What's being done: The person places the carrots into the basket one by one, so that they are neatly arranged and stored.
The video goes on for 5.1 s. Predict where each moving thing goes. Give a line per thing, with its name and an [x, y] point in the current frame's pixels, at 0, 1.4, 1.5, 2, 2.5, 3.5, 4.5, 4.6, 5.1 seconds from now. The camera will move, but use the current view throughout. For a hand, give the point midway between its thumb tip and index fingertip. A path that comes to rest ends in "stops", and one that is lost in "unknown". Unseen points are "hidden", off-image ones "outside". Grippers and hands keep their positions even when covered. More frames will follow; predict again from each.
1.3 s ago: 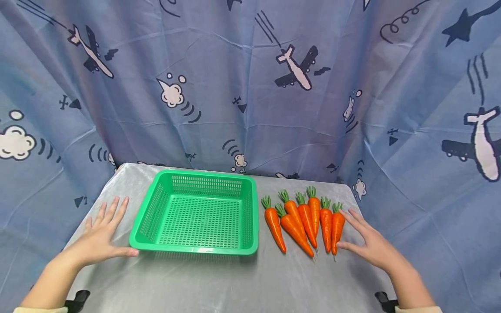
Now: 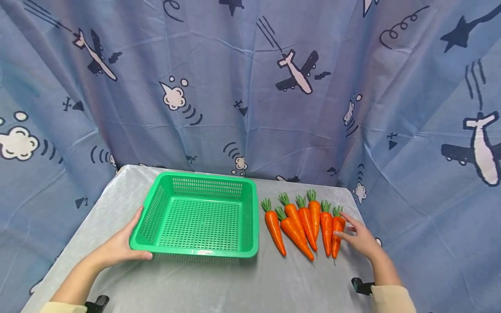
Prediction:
orange carrot with green top: [337, 233] [340, 222] [338, 221] [318, 208] [298, 202] [258, 192] [191, 191] [185, 193] [169, 208]
right hand: [344, 221] [350, 208] [348, 206] [328, 194] [307, 188] [265, 179] [199, 178] [192, 181] [176, 195]

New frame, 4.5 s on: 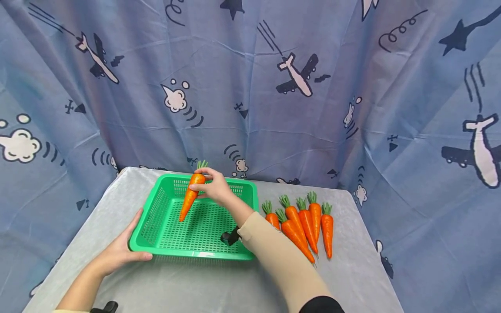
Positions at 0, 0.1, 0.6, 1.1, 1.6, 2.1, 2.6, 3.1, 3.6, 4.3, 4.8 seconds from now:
orange carrot with green top: [192, 193] [185, 195] [169, 210] [167, 218] [168, 223] stops
right hand: [200, 180] [193, 183] [177, 197] [174, 207] [175, 211] [190, 193] [230, 185] [287, 187] [328, 200] [336, 219] [335, 220]

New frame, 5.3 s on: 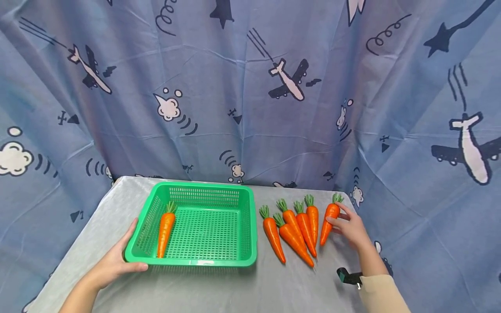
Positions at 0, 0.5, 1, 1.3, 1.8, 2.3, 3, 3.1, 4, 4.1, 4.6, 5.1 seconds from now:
orange carrot with green top: [330, 222] [313, 213] [299, 208] [288, 205] [264, 201] [240, 200] [200, 206] [195, 210] [177, 229] stops
right hand: [338, 209] [323, 199] [307, 194] [296, 190] [274, 185] [249, 185] [208, 193] [202, 196] [185, 216] [185, 218] [185, 219] [188, 210]

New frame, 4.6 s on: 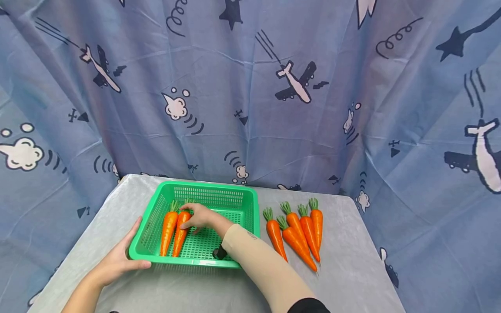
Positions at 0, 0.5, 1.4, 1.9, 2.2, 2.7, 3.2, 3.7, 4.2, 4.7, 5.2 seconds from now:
right hand: [189, 218] [192, 210] [214, 187] [239, 183] [254, 184] [278, 188] [304, 195] [323, 204] [326, 212] [323, 218] [325, 220]

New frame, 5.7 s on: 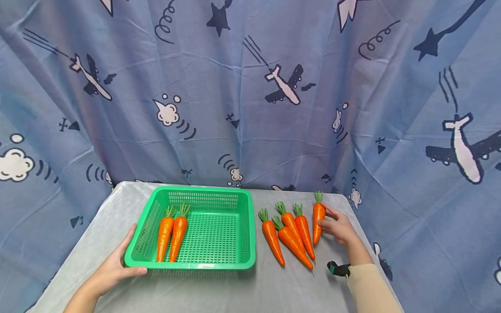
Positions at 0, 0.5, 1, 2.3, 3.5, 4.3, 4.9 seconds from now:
orange carrot with green top: [319, 221] [312, 209] [298, 205] [243, 202] [202, 214] [191, 234] [191, 236]
right hand: [326, 211] [321, 199] [307, 193] [250, 189] [209, 201] [197, 221] [196, 227]

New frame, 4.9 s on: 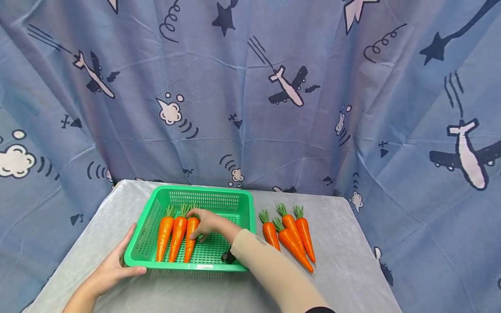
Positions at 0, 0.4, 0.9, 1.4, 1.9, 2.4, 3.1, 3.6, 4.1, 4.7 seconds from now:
right hand: [197, 227] [197, 224] [201, 213] [215, 203] [231, 198] [248, 195] [280, 199] [301, 209] [309, 218] [307, 225]

